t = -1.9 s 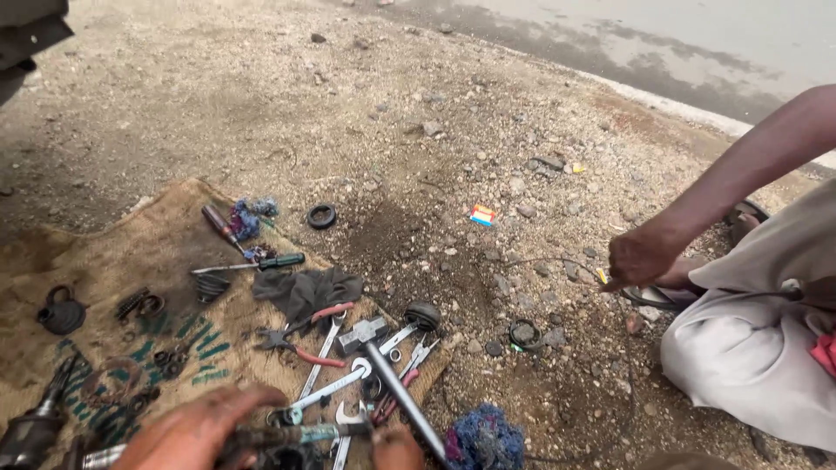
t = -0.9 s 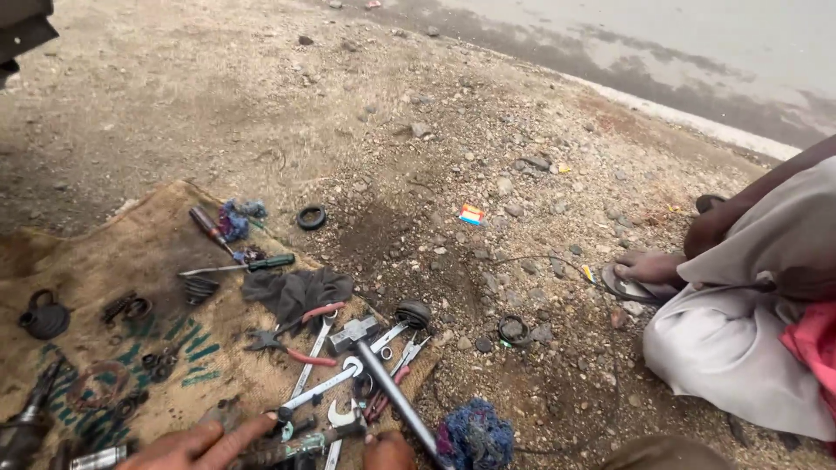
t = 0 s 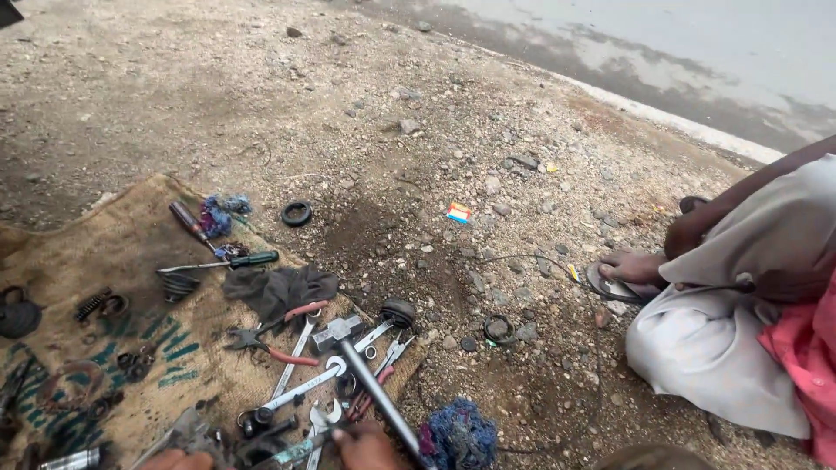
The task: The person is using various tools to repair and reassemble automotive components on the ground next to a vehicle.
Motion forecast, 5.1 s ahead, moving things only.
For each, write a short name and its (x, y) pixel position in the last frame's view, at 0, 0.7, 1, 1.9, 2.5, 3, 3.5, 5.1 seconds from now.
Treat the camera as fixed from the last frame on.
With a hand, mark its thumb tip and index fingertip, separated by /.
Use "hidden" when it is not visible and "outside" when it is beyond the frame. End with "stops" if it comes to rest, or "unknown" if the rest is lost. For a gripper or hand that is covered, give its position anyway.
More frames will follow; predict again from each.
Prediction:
dark metal shaft: (272, 462) (250, 444) (247, 446) hidden hidden outside (276, 444) (272, 437)
small knife blade: (324, 420) (304, 410) (315, 417) (327, 422) (325, 427) (321, 436) hidden hidden
teal plastic sleeve: (295, 453) (282, 435) (282, 438) hidden hidden (288, 466) hidden (296, 442)
left hand: (189, 469)/(210, 441) outside/(233, 415) outside/(225, 412) unknown
right hand: (339, 439)/(342, 449) (325, 431)/(329, 436) (321, 432)/(322, 435) (339, 431)/(340, 437) (336, 428)/(342, 440) (329, 448)/(329, 462) (301, 445)/(301, 464) unknown

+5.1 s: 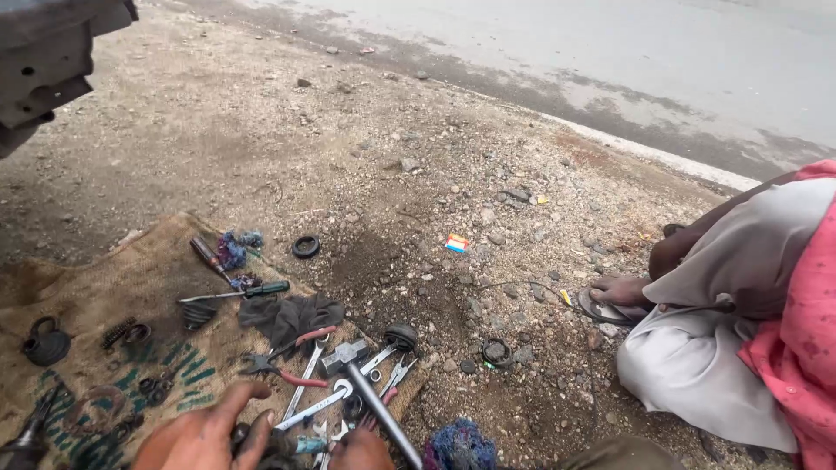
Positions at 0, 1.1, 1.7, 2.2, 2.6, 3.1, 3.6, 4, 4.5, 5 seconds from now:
dark metal shaft: (287, 444) (288, 433) (281, 435) (280, 429) (271, 424) (275, 417) (264, 414) (270, 410) (259, 417) (260, 415)
small knife blade: hidden (336, 420) (339, 428) (344, 427) (332, 428) (340, 437) (341, 440) (352, 422) (348, 432) (361, 420)
teal plastic sleeve: (311, 445) (314, 435) (310, 440) (312, 437) (307, 433) (309, 430) (312, 434) (316, 433) (293, 431) (295, 431)
left hand: (268, 424)/(261, 395) (273, 392)/(264, 363) (260, 397)/(256, 378) (273, 393)/(256, 388) (264, 384)/(245, 382) (263, 395)/(247, 373) (250, 375)/(215, 379) (247, 394)/(235, 369) (241, 373)/(190, 395) (241, 373)/(204, 371)

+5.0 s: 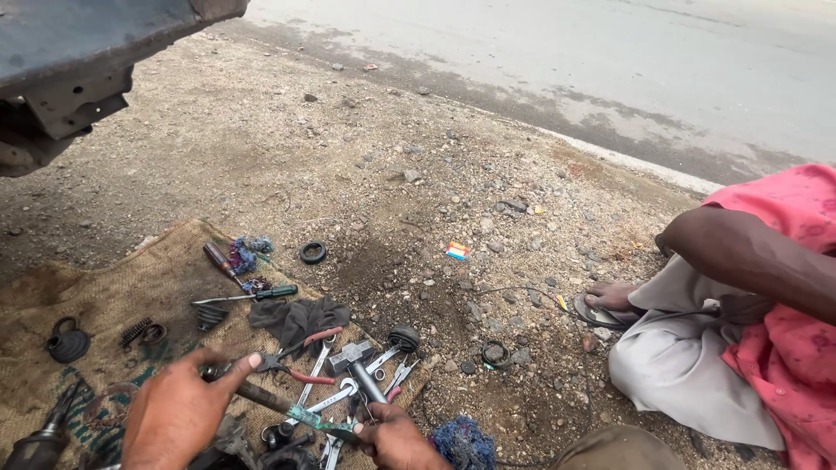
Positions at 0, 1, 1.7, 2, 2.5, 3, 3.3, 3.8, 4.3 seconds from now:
dark metal shaft: (272, 401) (283, 395) (286, 404) (277, 418) (276, 416) (273, 418) (275, 414) (267, 408) (258, 413)
small knife blade: (366, 410) (442, 369) (375, 430) (347, 455) (336, 442) (362, 436) (358, 430) (340, 426) (332, 432)
teal plastic sleeve: (304, 416) (309, 410) (310, 421) (297, 433) (305, 431) (305, 427) (304, 425) (300, 421) (295, 423)
left hand: (256, 360)/(219, 359) (257, 365)/(212, 376) (248, 380)/(220, 380) (228, 395)/(204, 380) (226, 419)/(216, 388) (205, 446)/(214, 436) (202, 437)/(209, 433) (222, 415)/(221, 411) (220, 407)/(204, 395)
right hand: (357, 428)/(353, 422) (434, 382)/(435, 395) unknown

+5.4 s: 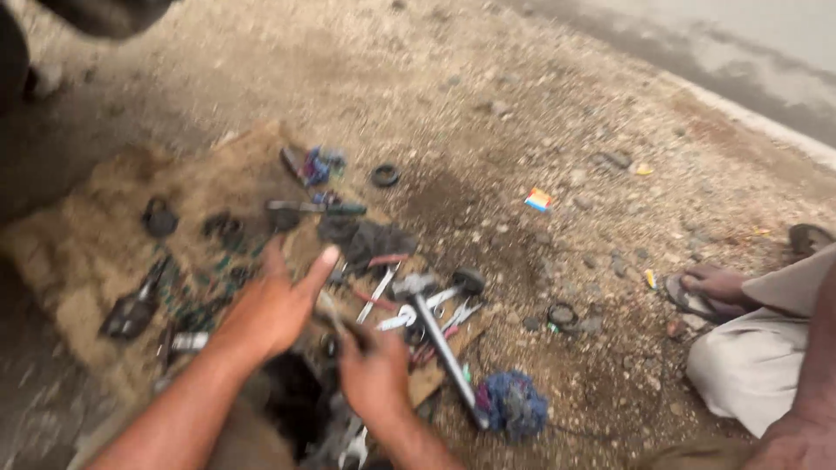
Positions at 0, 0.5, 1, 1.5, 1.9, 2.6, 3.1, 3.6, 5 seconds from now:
dark metal shaft: (327, 337) (327, 337) (327, 337) (320, 363) (346, 347) stops
small knife blade: (334, 317) (311, 337) (369, 365) (398, 395) (385, 400) (309, 336) (323, 349) (363, 370) (403, 389)
left hand: (327, 261)/(268, 246) (322, 281)/(259, 261) (312, 289)/(265, 267) (295, 324)/(255, 281) (287, 355)/(267, 278) (307, 313)/(281, 264) (287, 315)/(272, 267) (308, 299)/(280, 254) (277, 265)/(270, 269)
right hand: (353, 347)/(354, 334) (336, 366)/(333, 346) (376, 385)/(365, 358) (364, 375)/(355, 349) (367, 398)/(361, 371) (349, 384)/(336, 356) (343, 380)/(330, 352) (362, 400)/(350, 372) (382, 395)/(374, 382)

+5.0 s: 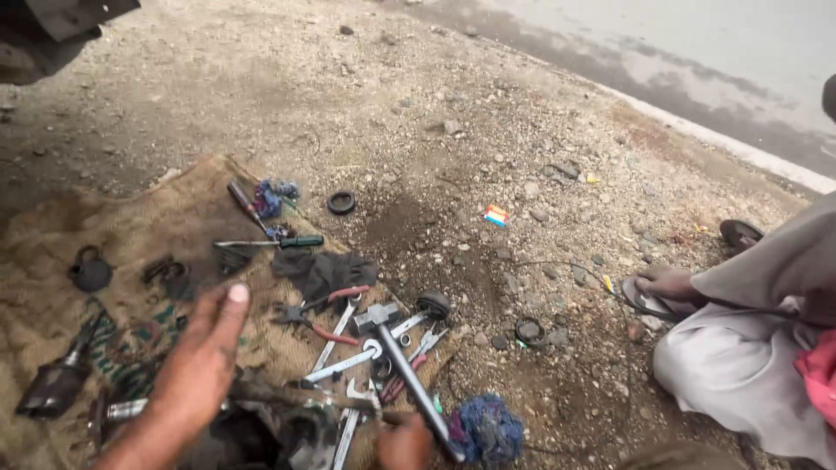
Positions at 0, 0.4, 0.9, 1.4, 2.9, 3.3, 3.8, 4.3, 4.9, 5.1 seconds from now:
dark metal shaft: (290, 397) (290, 397) (290, 397) (290, 397) (327, 385) (315, 395) (333, 399) stops
small knife blade: (376, 405) (379, 403) (338, 393) (316, 369) hidden (384, 387) (356, 395) (264, 333) (259, 355) (260, 353)
teal plastic sleeve: hidden hidden hidden hidden (457, 305) (496, 318) stops
left hand: (228, 290)/(222, 292) (272, 312)/(230, 263) (306, 330)/(261, 251) (303, 331)/(270, 264) (294, 380)/(279, 348) (284, 333)/(269, 326) (264, 300)/(234, 274) (240, 298)/(243, 270) (246, 299)/(236, 274) (252, 294)/(239, 269)
right hand: (354, 413)/(345, 400) (374, 414)/(372, 408) (347, 403)/(337, 392) (330, 381)/(328, 373) (446, 334)/(459, 340) (392, 397)/(390, 377) (336, 392)/(328, 381) (277, 375)/(282, 348) (265, 392)/(263, 363) (270, 396)/(264, 363)

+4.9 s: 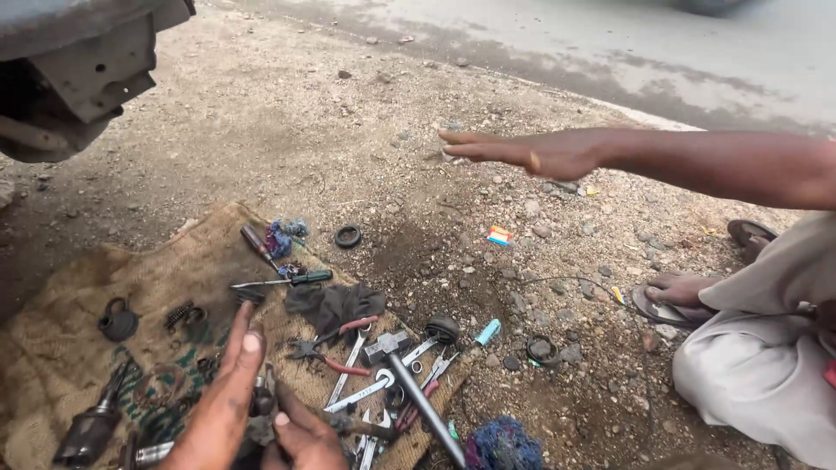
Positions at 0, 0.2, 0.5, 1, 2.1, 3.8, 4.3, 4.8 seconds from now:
small knife blade: (270, 381) (271, 380) (264, 377) (303, 379) (281, 398) (277, 425) stops
left hand: (250, 328)/(243, 305) (256, 323)/(246, 300) (250, 322)/(248, 296) (242, 321)/(286, 321) (250, 325)/(276, 329) (206, 359)/(253, 362) (212, 354)/(250, 355) (213, 356)/(254, 356)
right hand: (278, 418)/(275, 389) (282, 421)/(276, 389) (277, 407)/(270, 381) (312, 406)/(312, 374) (290, 419)/(276, 398) (301, 460)/(294, 443) (305, 451)/(299, 434) (310, 463)/(301, 444)

